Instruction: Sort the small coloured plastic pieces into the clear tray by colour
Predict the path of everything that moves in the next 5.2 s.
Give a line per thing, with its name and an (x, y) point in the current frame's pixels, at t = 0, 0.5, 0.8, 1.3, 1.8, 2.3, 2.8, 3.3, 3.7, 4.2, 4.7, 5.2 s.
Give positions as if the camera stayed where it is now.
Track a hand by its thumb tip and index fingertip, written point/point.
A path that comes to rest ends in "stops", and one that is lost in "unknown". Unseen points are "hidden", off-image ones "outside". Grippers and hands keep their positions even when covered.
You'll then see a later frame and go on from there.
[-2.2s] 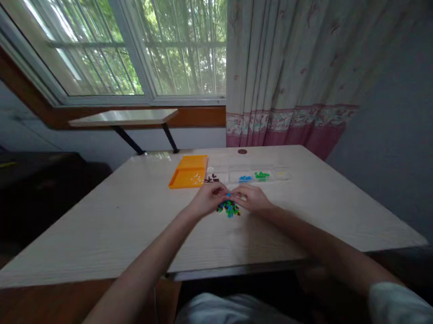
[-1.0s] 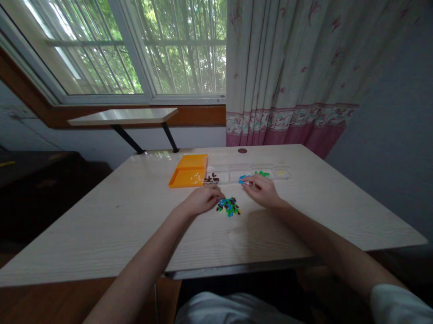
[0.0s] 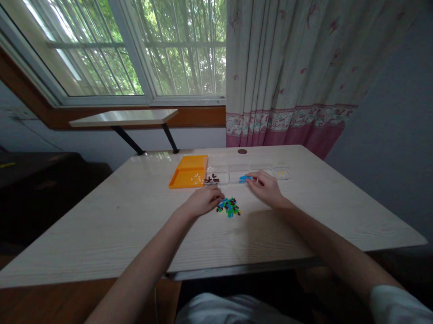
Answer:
small brown plastic piece: hidden hidden hidden (230, 193) (231, 191) (226, 187) (220, 181) (214, 177) hidden hidden hidden hidden
left hand: (221, 200)/(225, 200) (223, 194)/(223, 195) (227, 192)/(227, 194) (230, 193)/(229, 196) (229, 193)/(230, 192) (224, 190)/(225, 189) (218, 184)/(218, 181) (212, 178)/(212, 177) (208, 175)/(207, 176) (222, 188)/(222, 189) (230, 197)/(230, 196) (229, 195)/(230, 195)
right hand: (249, 180)/(247, 177) (251, 172)/(249, 170) (241, 187)/(238, 184) (234, 195)/(232, 193) (235, 194)/(233, 192) (236, 195)/(231, 192) (240, 196)/(233, 196) (239, 197)/(233, 196) (238, 199)/(233, 199) (238, 198)/(236, 198) (233, 196)/(234, 195) (233, 197)/(234, 194)

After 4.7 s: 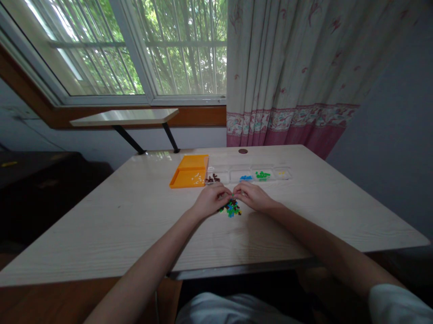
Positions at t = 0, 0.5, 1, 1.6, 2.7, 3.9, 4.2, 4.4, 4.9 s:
small pale yellow plastic piece: (232, 195) (232, 194) (235, 189) (247, 177) (265, 168) hidden hidden hidden hidden
small blue plastic piece: hidden hidden hidden hidden hidden (242, 182) (246, 179) (247, 178) (249, 174)
right hand: (234, 196)/(234, 195) (234, 197)/(235, 194) (239, 191)/(237, 189) (251, 180)/(248, 179) (268, 170)/(266, 169) (245, 184)/(243, 182) (249, 181)/(246, 177) (250, 181)/(247, 177) (251, 177)/(249, 174)

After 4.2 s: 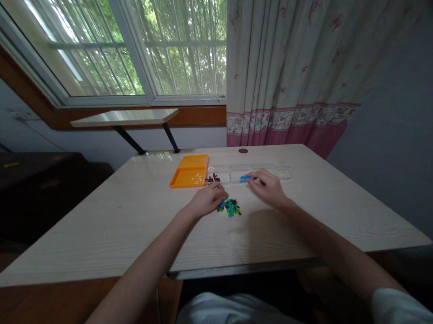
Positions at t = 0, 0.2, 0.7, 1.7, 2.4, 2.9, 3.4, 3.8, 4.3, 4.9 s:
small pale yellow plastic piece: hidden hidden hidden hidden (231, 193) (242, 182) (245, 179) (246, 179) (247, 179) (264, 168)
right hand: (250, 181)/(247, 177) (251, 180)/(248, 176) (252, 177)/(250, 174) (242, 191)/(239, 191) (235, 197)/(233, 193) (245, 185)/(241, 182) (249, 183)/(245, 179) (250, 183)/(245, 179) (251, 181)/(246, 178) (266, 170)/(265, 168)

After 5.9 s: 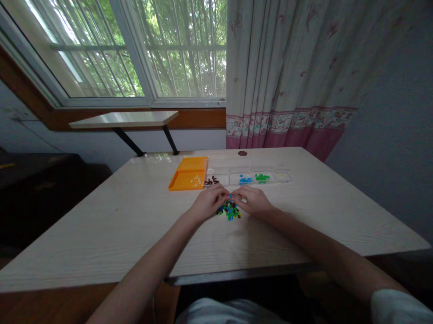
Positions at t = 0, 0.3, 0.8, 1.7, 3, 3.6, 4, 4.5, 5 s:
small blue plastic piece: (230, 196) (231, 195) (241, 184) (244, 182) (249, 176) hidden hidden hidden hidden
small green plastic piece: hidden hidden hidden hidden hidden hidden hidden (230, 199) (239, 186)
right hand: (234, 199)/(232, 196) (234, 198)/(233, 196) (245, 187)/(243, 185) (248, 185)/(245, 182) (251, 177)/(250, 175) (240, 196)/(237, 196) (237, 200)/(234, 200) (233, 201)/(231, 200) (243, 189)/(239, 186)

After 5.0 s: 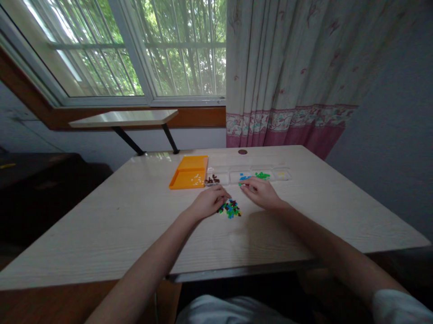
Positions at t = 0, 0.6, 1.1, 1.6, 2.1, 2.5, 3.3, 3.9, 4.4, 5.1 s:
small green plastic piece: (239, 184) (245, 181) (253, 170) (257, 174) hidden hidden hidden hidden hidden hidden
small blue plastic piece: hidden hidden hidden hidden (232, 193) (233, 192) (248, 179) (249, 173) hidden hidden
right hand: (243, 188)/(239, 185) (248, 184)/(244, 181) (256, 175)/(253, 172) (260, 174)/(257, 172) (235, 197)/(234, 195) (237, 193)/(236, 193) (252, 181)/(249, 178) (251, 173)/(250, 170) (232, 197)/(232, 199) (233, 197)/(233, 199)

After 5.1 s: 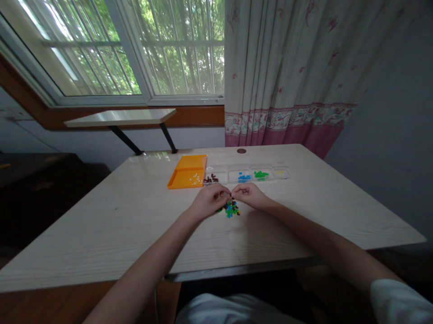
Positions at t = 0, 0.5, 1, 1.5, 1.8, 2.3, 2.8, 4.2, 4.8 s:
small brown plastic piece: (231, 193) (224, 183) (221, 180) (215, 178) hidden hidden hidden hidden hidden
small green plastic piece: hidden hidden hidden hidden hidden (232, 206) (232, 201) (232, 198) (250, 177)
left hand: (228, 197)/(230, 196) (222, 186)/(222, 184) (220, 183)/(220, 181) (213, 180)/(213, 178) (208, 179)/(206, 178) (221, 192)/(223, 193) (229, 204)/(231, 204) (230, 202)/(229, 201) (230, 212)/(221, 210)
right hand: (232, 196)/(232, 199) (233, 213)/(230, 212) (237, 212)/(230, 212) (236, 213)/(228, 212) (236, 213)/(230, 213) (237, 211)/(233, 210) (237, 205)/(235, 203) (236, 200)/(234, 197) (251, 180)/(250, 175)

